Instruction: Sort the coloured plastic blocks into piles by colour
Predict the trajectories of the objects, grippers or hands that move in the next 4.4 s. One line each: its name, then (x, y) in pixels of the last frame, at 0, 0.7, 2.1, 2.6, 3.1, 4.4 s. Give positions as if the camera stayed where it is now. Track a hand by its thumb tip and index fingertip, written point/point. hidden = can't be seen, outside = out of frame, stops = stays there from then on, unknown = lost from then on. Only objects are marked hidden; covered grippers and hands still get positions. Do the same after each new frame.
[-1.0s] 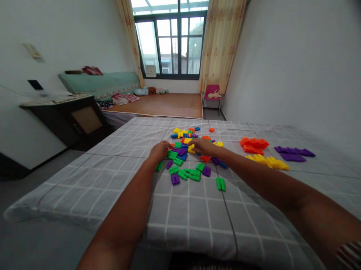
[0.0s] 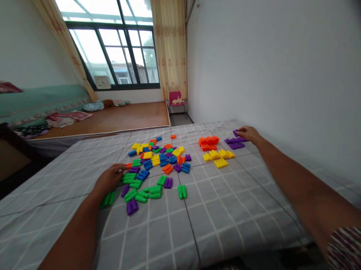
purple plastic block: (236, 133) (246, 139) hidden hidden hidden hidden
purple plastic block: hidden hidden (221, 129) (246, 139) hidden hidden
left hand: (125, 171)/(129, 170) (126, 170)/(129, 169) (132, 170)/(134, 168) (131, 170)/(132, 167) (138, 171)/(138, 167) (136, 171)/(136, 166)
right hand: (235, 133)/(237, 132) (243, 136)/(244, 138) (219, 132)/(219, 132) (246, 140)/(251, 143) (228, 123)/(224, 123) (209, 136)/(209, 135)

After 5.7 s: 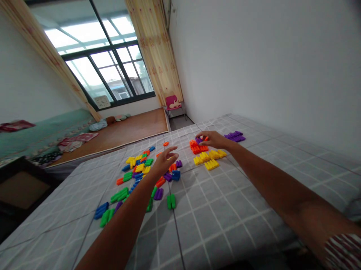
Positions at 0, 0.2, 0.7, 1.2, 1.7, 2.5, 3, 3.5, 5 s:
purple plastic block: (199, 140) (227, 134) (229, 138) hidden hidden hidden hidden hidden hidden
purple plastic block: hidden hidden hidden hidden (158, 170) (230, 133) (233, 135) hidden hidden
left hand: (179, 156)/(178, 149) (163, 163)/(163, 159) (139, 178)/(141, 173) (138, 199)/(142, 191) (131, 190)/(138, 183) (131, 189)/(135, 183) (133, 189)/(134, 180) (140, 182)/(147, 179) (142, 183)/(147, 179)
right hand: (201, 146)/(197, 140) (226, 138)/(222, 134) (231, 135)/(226, 132) (179, 168)/(174, 168) (159, 174)/(158, 172) (229, 134)/(226, 131) (238, 138)/(230, 132) (175, 166)/(171, 166) (157, 159)/(157, 154)

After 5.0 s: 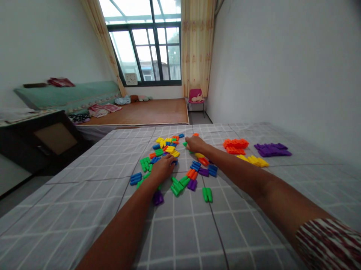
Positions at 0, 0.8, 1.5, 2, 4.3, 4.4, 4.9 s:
green plastic block: (186, 145) (283, 162) (282, 166) stops
right hand: (188, 146)/(187, 142) (286, 161)/(288, 163) (281, 171)/(276, 163) (285, 171)/(276, 162) (296, 161)/(297, 161) (294, 160)/(297, 163) (282, 167)/(276, 160)

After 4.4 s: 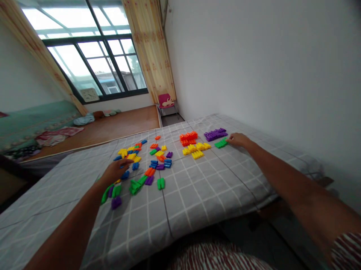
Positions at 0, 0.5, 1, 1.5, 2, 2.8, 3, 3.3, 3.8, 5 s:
green plastic blocks: (135, 187) (135, 187) (135, 187) (137, 190) (142, 184) (220, 144) (222, 148) (222, 148) hidden (222, 150)
green plastic block: hidden hidden hidden hidden hidden (118, 158) (118, 158) (118, 158) hidden (114, 172)
left hand: (132, 165)/(133, 164) (130, 174)/(132, 172) (116, 194)/(114, 181) (124, 187)/(127, 179) (124, 183)/(126, 178) (127, 174)/(128, 172) (127, 174)/(128, 173) (127, 174)/(128, 172) (118, 173)/(124, 169) (113, 179)/(118, 176)
right hand: (225, 140)/(228, 141) (220, 147)/(217, 143) (174, 164)/(170, 163) (139, 197)/(133, 190) (150, 188)/(141, 182) (223, 148)/(218, 143) (225, 151)/(221, 147) (224, 152)/(221, 146) (188, 154)/(189, 154) (123, 173)/(121, 170)

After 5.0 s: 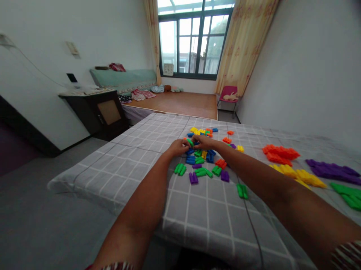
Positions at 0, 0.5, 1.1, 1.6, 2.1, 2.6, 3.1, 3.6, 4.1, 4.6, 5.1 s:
green plastic block: (191, 143) (194, 134) (216, 142) (241, 150) outside (355, 189) hidden hidden hidden hidden hidden
orange plastic block: hidden (188, 139) (186, 146) (187, 143) (186, 143) (187, 142) (187, 146) hidden hidden hidden (181, 144)
green plastic blocks: hidden hidden hidden (195, 152) (195, 152) (195, 152) (195, 152) (195, 152) (199, 152) (229, 158) (232, 158)
left hand: (188, 148)/(191, 148) (191, 143)/(191, 140) (188, 143)/(188, 139) (185, 144)/(186, 143) (184, 143)/(183, 141) (185, 142)/(185, 142) (193, 147)/(193, 147) (186, 145)/(188, 145) (185, 144)/(189, 143) (194, 153)/(200, 151) (200, 158)/(202, 154)
right hand: (195, 148)/(194, 144) (195, 140)/(196, 138) (186, 165)/(178, 165) (240, 155)/(236, 148) outside (352, 189)/outside (248, 159)/(244, 157) (203, 148)/(197, 142) (201, 153)/(196, 146) (233, 163)/(228, 158) (233, 165)/(231, 162)

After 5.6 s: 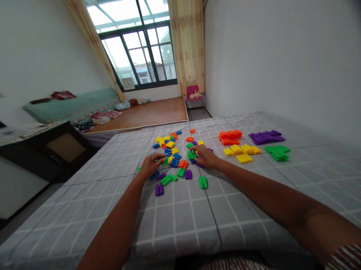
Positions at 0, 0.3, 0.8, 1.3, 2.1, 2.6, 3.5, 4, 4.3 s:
green plastic blocks: (192, 155) (191, 157) (191, 160) (204, 151) (280, 144) (278, 145) (278, 145) hidden hidden
green plastic block: (164, 160) (169, 161) (170, 159) (169, 160) (183, 151) (252, 148) (289, 158) stops
left hand: (166, 159)/(166, 157) (168, 159)/(169, 157) (169, 162)/(168, 158) (169, 161)/(169, 158) (185, 154)/(181, 150) (264, 151)/(258, 148) (177, 161)/(177, 158) (166, 170)/(171, 167) (161, 162)/(165, 160)
right hand: (196, 159)/(189, 152) (193, 161)/(190, 155) (193, 165)/(189, 159) (209, 155)/(200, 148) (286, 148)/(275, 141) (256, 155)/(246, 143) (290, 147)/(286, 143) (198, 156)/(193, 156) (203, 141)/(200, 141)

